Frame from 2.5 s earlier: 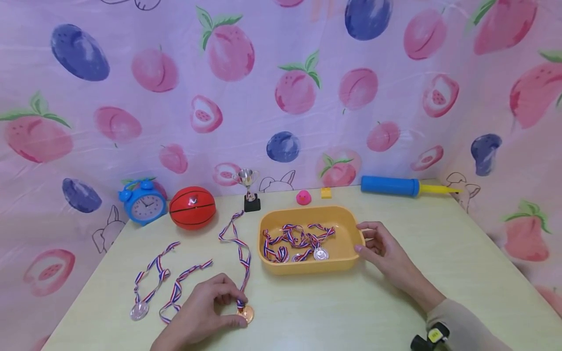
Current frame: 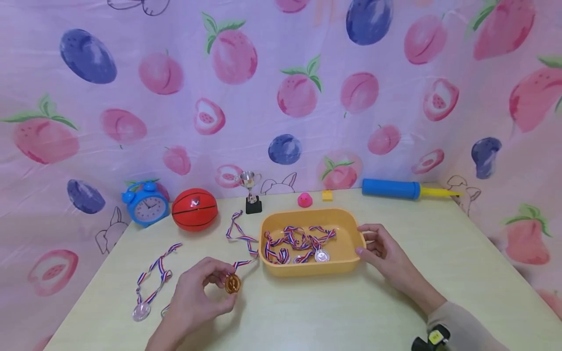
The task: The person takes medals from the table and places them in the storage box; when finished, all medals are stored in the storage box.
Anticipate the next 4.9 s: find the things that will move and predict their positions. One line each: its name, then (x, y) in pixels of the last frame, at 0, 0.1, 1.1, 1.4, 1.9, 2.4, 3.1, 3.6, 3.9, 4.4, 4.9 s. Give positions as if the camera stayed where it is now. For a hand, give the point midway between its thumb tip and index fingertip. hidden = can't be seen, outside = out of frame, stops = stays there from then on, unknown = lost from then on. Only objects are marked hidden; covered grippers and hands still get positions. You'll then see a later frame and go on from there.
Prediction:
bronze medal with striped ribbon: (232, 284) (230, 278) (233, 232) (230, 206) (228, 170) (245, 134) (285, 151) (307, 243) stops
left hand: (240, 276) (238, 270) (242, 227) (238, 204) (236, 170) (251, 135) (289, 152) (303, 208) (300, 218) (281, 226) (250, 239)

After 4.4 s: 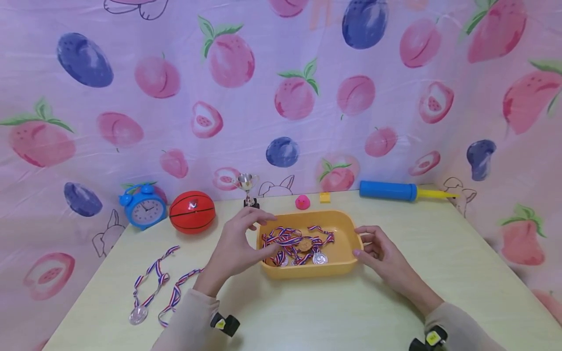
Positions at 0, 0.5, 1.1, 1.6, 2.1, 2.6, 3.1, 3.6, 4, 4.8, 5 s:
gold medal with striped ribbon: (172, 304) (172, 304) (172, 304) (172, 304) (173, 339) (175, 334) (178, 332) (180, 326) (180, 321) (189, 283) (195, 272)
left hand: (278, 228) (247, 241) (207, 276) (191, 304) (187, 315) (189, 318) (192, 315) (194, 313) (194, 308) (201, 275) (205, 263)

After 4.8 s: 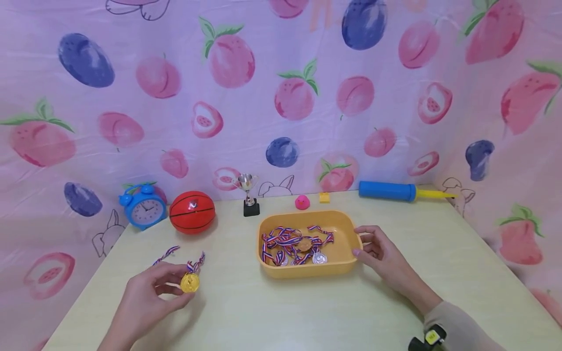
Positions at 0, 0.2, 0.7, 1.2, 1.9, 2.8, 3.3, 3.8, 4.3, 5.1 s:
gold medal with striped ribbon: (190, 283) (196, 271) (215, 244) (234, 215) (270, 198) (322, 212) (325, 226) (328, 259) stops
left hand: (201, 275) (206, 263) (224, 239) (239, 212) (273, 197) (321, 211) (326, 223) (321, 228) (305, 226) (259, 233)

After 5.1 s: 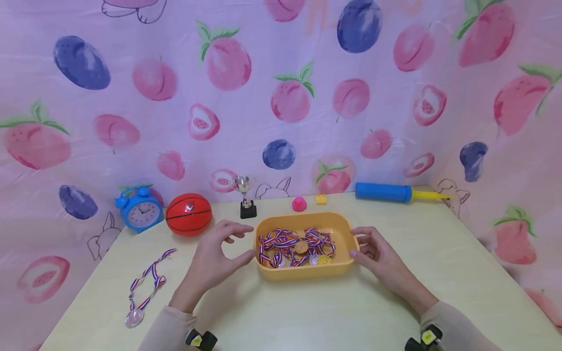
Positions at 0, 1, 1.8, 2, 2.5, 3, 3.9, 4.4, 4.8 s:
silver medal with striped ribbon: (134, 318) (134, 318) (134, 318) (134, 318) (134, 318) (139, 317) (150, 301) (169, 278) (195, 254)
left hand: (256, 235) (187, 265) (157, 292) (158, 296) (157, 303) (156, 305) (167, 291) (184, 268) (204, 247)

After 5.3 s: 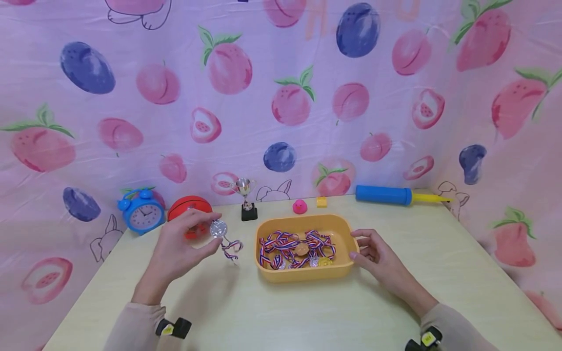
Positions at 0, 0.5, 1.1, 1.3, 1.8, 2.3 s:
silver medal with striped ribbon: (219, 229) (240, 202) (274, 187) (283, 189) (291, 206) (294, 253)
left hand: (226, 225) (247, 201) (278, 186) (286, 188) (294, 204) (286, 223)

